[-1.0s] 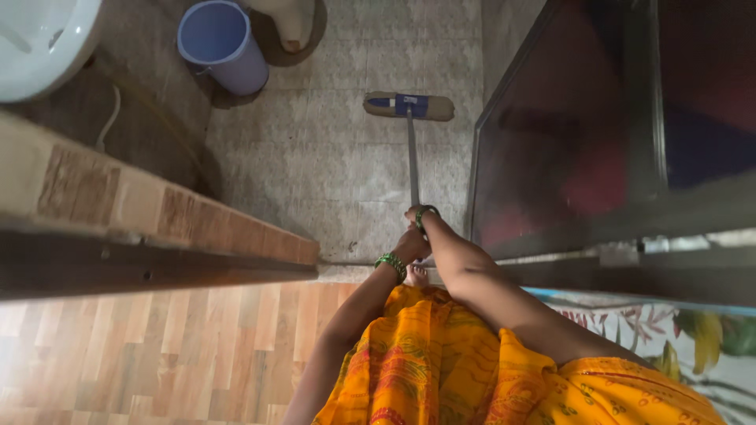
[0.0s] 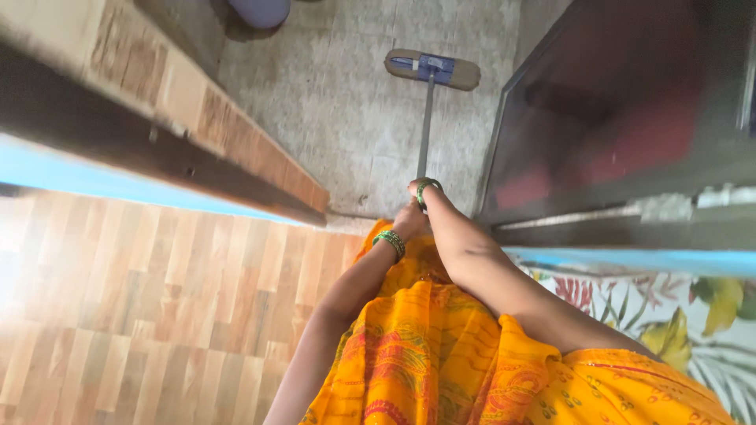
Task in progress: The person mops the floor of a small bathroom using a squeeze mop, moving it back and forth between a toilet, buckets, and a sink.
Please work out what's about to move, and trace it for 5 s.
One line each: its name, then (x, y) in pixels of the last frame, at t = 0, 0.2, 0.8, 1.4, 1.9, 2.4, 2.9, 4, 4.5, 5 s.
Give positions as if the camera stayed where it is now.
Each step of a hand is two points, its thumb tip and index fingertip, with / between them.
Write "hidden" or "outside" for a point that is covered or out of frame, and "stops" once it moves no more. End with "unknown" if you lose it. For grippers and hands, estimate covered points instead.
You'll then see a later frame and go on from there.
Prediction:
flat mop with blue head and grey handle: (428, 118) (425, 132) (423, 145) (422, 87) (424, 62) (414, 91) (414, 114) (413, 58) (415, 74) (405, 96)
left hand: (435, 213)/(414, 195) (432, 223)/(410, 206) (430, 247)/(420, 231) (431, 174)/(418, 163) (414, 169)/(413, 153) (423, 187)/(405, 170) (435, 182)/(419, 177) (427, 129)/(417, 115) (424, 149)/(415, 132) (428, 166)/(405, 156)
right hand: (404, 188)/(409, 193) (399, 202)/(404, 209) (399, 216)/(403, 223) (395, 157)/(403, 164) (389, 148)/(399, 156) (389, 168)/(398, 172) (397, 173)/(405, 175) (400, 116)/(408, 110) (400, 128)/(409, 122) (393, 160)/(401, 156)

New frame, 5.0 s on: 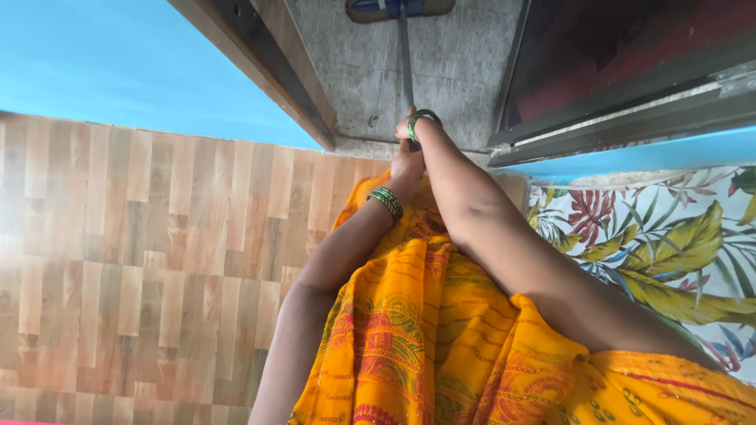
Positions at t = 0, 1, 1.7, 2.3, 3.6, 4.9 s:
flat mop with blue head and grey handle: (405, 52) (401, 62) (400, 35) (407, 73) (400, 22) (409, 110)
left hand: (433, 148)/(406, 131) (427, 167)/(413, 146) (409, 168)/(397, 137) (421, 185)/(392, 162) (430, 150)/(394, 116) (438, 212)/(402, 190)
right hand: (391, 137)/(400, 128) (385, 147)/(413, 114) (371, 141)/(400, 108) (380, 161)/(409, 126) (381, 124)/(413, 81) (394, 189)/(420, 157)

